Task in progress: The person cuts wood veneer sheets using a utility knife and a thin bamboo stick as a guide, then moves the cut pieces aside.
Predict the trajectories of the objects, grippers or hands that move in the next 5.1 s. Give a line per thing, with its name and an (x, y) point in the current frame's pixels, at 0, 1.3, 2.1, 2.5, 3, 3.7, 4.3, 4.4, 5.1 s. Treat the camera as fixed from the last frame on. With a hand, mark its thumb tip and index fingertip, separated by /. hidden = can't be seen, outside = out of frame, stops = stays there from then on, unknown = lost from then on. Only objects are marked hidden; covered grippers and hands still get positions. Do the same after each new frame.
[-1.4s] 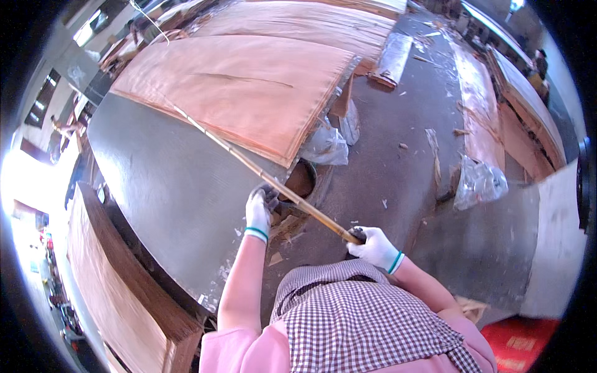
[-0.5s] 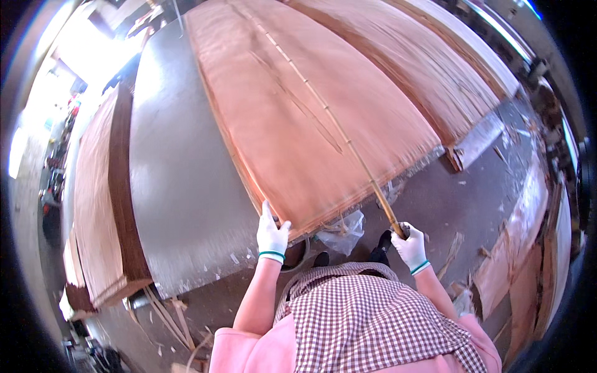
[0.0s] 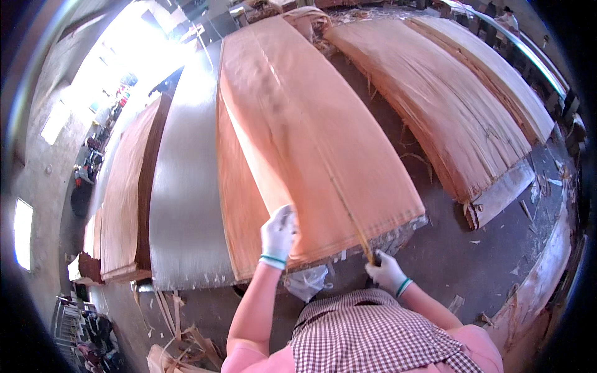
thin bamboo stick: (325, 163) (315, 123) (190, 242) (189, 232) (183, 253) (200, 268) (183, 211) (180, 212) (202, 263)
black utility knife: (375, 259) (392, 239) hidden hidden (351, 218) (276, 253) (222, 273) (214, 276) (232, 321)
large veneer sheet with a split: (312, 140) (333, 111) (253, 167) (251, 160) (239, 179) (219, 169) (179, 196) (168, 202) (247, 310)
left hand: (290, 215)/(290, 210) (353, 145)/(348, 137) (199, 250)/(197, 237) (197, 236)/(195, 224) (183, 239)/(181, 232) (196, 235)/(197, 232) (155, 265)/(156, 264) (150, 271)/(151, 269) (166, 269)/(171, 269)
right hand: (367, 265)/(368, 260) (382, 250)/(383, 247) (379, 253)/(377, 256) (362, 225)/(360, 227) (340, 219)/(342, 220) (324, 259)/(327, 256) (214, 287)/(218, 271) (214, 286)/(217, 270) (230, 323)/(234, 321)

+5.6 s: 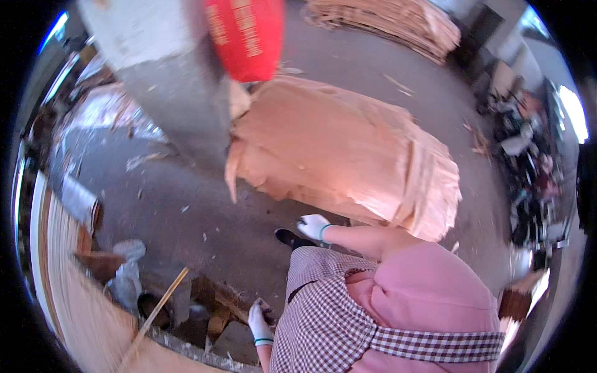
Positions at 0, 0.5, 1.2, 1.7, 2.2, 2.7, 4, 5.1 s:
black utility knife: (302, 221) (389, 197) (427, 199) (496, 187) (417, 198) (477, 190) hidden (463, 232)
short veneer sheet with knots: (336, 154) (336, 154) (336, 154) (336, 154) (336, 154) (336, 154) (336, 154) (374, 191)
small veneer offcut: (417, 185) (417, 185) (408, 186) (483, 170) (428, 168) (441, 218) (485, 301) hidden
right hand: (297, 226)/(302, 224) (388, 197)/(389, 199) (421, 201)/(422, 202) (496, 188)/(496, 187) (416, 205)/(418, 190) (463, 192)/(463, 190) (472, 281)/(472, 279) (459, 233)/(457, 233)

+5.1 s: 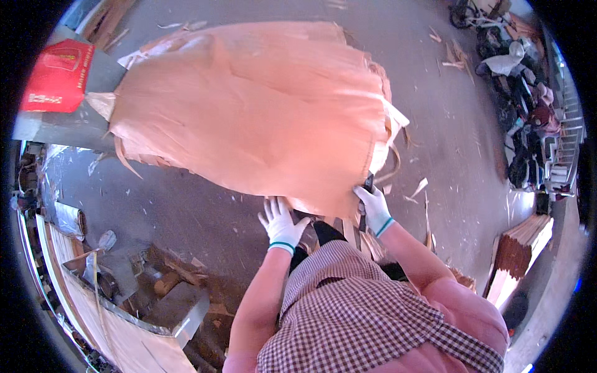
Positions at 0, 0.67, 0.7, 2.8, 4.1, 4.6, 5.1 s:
black utility knife: (368, 186) (378, 121) (381, 117) hidden (172, 320) (179, 325) (172, 336)
short veneer sheet with knots: (252, 135) (222, 98) (222, 95) (170, 356) (199, 350) (206, 353) (204, 352)
narrow veneer scrap: (280, 199) (273, 269) (268, 268) hidden hidden hidden hidden
left hand: (304, 220)/(278, 197) (265, 287)/(257, 285) (262, 293)/(253, 289) outside outside outside outside
right hand: (356, 189)/(356, 187) (362, 121)/(362, 121) (364, 120)/(364, 120) unknown

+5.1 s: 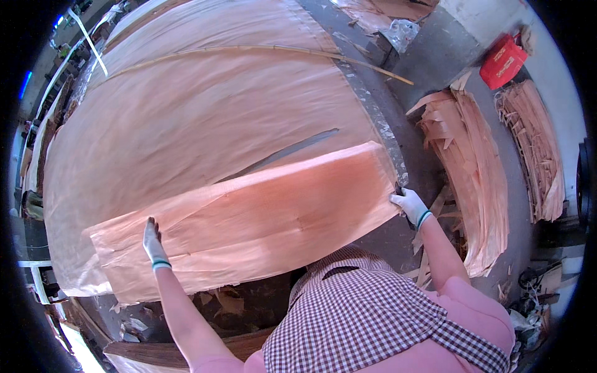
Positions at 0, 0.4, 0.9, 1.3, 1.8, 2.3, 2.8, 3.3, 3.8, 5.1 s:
black utility knife: (400, 191) (405, 172) (374, 35) (368, 100) (373, 133) (379, 136) (376, 132) (231, 168) (223, 175) (295, 176)
short veneer sheet with knots: (257, 222) (242, 218) (211, 126) (218, 126) (234, 156) (230, 153) (228, 151) (215, 150) (208, 151) (226, 155)
left hand: (148, 229)/(146, 221) (186, 286)/(190, 284) (90, 233)/(92, 229) (134, 221)/(130, 218) (160, 230)/(162, 228) (167, 227)/(161, 227) (166, 231)/(169, 229) (186, 208)/(175, 208) (170, 228)/(171, 229) (238, 200)/(219, 188)
right hand: (390, 196)/(390, 197) (397, 171)/(396, 175) (367, 16)/(360, 22) (367, 90)/(365, 95) (362, 133)/(364, 140) (368, 138)/(370, 144) (366, 138)/(370, 139) (233, 177)/(239, 169) (227, 184)/(226, 175) (309, 175)/(312, 172)

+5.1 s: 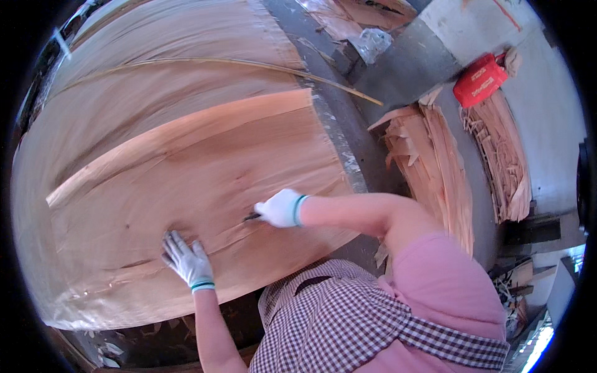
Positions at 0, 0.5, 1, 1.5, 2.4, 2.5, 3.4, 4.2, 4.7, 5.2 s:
black utility knife: (253, 216) (326, 125) (121, 250) (129, 240) (305, 179) (326, 173) (163, 284) (162, 164) (171, 116) (446, 42)
short veneer sheet with knots: (191, 182) (191, 182) (191, 182) (191, 182) (191, 182) (191, 182) (191, 182) (191, 182) (189, 157) (258, 51)
long narrow veneer strip: hidden hidden hidden hidden (247, 211) (247, 211) (151, 253) (422, 224) stops
left hand: (194, 243)/(172, 232) (187, 245)/(170, 232) (152, 257)/(136, 254) (151, 259)/(138, 254) (219, 223)/(206, 208) (218, 221)/(206, 207) (151, 275)/(144, 265) (126, 254)/(110, 246) (179, 246)/(175, 238) (171, 240)/(162, 233)
right hand: (269, 216)/(271, 211) (335, 133)/(337, 129) (126, 247)/(127, 241) (134, 238)/(138, 232) (362, 161)/(364, 158) (330, 177)/(330, 170) (172, 298)/(170, 290) (359, 178)/(358, 182) (182, 115)/(184, 115) (447, 58)/(444, 61)

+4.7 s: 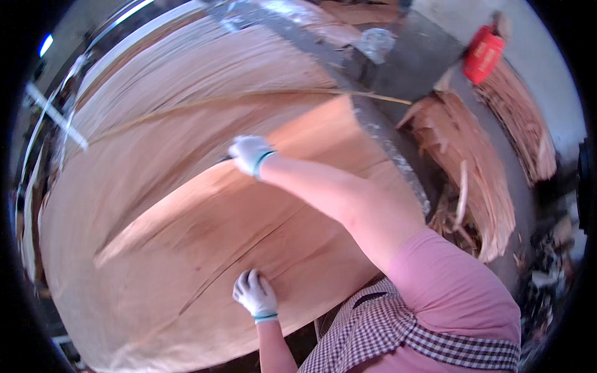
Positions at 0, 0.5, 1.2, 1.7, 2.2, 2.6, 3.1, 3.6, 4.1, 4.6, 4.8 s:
black utility knife: (227, 158) (465, 47) (542, 181) (521, 198) (482, 186) (442, 176) (422, 231) (527, 210) (480, 244) outside (150, 342)
short veneer sheet with knots: (238, 191) (298, 80) (484, 171) (487, 169) (440, 120) stops
left hand: (261, 279)/(256, 273) (251, 275)/(241, 270) (451, 112)/(445, 112) (500, 136)/(497, 137) (452, 189)/(451, 190) (432, 268)/(427, 269) (414, 300)/(410, 297) (429, 265)/(420, 256) (401, 291)/(381, 278) (339, 348)/(327, 335) (310, 344)/(307, 345)
right hand: (239, 154)/(239, 154) (469, 62)/(466, 63) (544, 184)/(544, 186) (520, 204)/(521, 208) (488, 175)/(488, 176) (439, 177)/(438, 177) (428, 238)/(423, 235) (531, 224)/(532, 213) (450, 275)/(469, 246) outside (139, 353)/(131, 340)

